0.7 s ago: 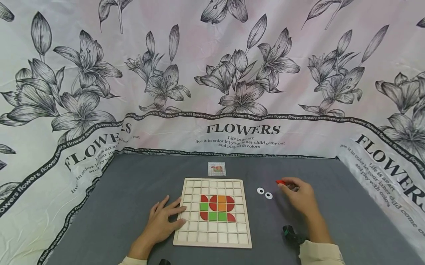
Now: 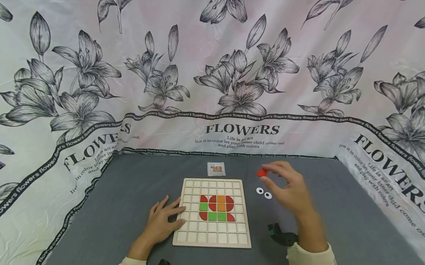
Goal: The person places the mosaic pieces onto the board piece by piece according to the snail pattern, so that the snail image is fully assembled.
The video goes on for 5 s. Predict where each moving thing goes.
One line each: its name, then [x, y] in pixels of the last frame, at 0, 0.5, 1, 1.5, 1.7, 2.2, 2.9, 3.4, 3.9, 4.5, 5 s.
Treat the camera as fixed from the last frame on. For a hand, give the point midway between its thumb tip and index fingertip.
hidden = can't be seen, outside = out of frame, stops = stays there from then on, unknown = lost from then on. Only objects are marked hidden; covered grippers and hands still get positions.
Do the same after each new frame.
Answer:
red quarter-circle mosaic piece: [262, 173] [217, 179] [199, 189] [195, 197] stops
round white eye piece: [268, 196] [268, 196] [268, 196] [268, 196] [268, 196] [268, 196] [268, 196] [268, 196] [268, 196] [268, 196] [267, 186]
right hand: [264, 174] [221, 179] [201, 186] [198, 194] [197, 195] [199, 195] [236, 172] [264, 175] [269, 185] [269, 195] [268, 186]

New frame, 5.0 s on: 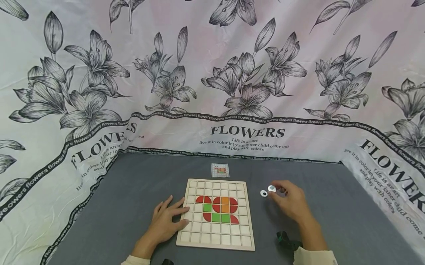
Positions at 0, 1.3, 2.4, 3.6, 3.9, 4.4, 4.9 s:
round white eye piece: [272, 188] [214, 179] [208, 191] stops
right hand: [273, 189] [215, 178] [212, 185] [269, 174] [268, 182] [265, 192] [266, 192]

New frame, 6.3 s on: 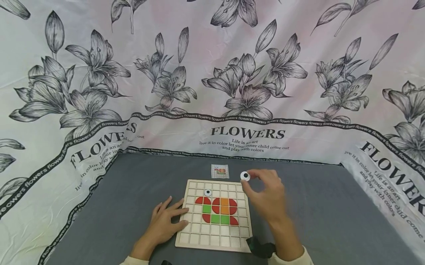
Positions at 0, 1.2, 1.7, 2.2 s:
round white eye piece: [245, 176] [201, 188] [200, 191] [200, 192]
right hand: [248, 178] [203, 187] [202, 190] unknown

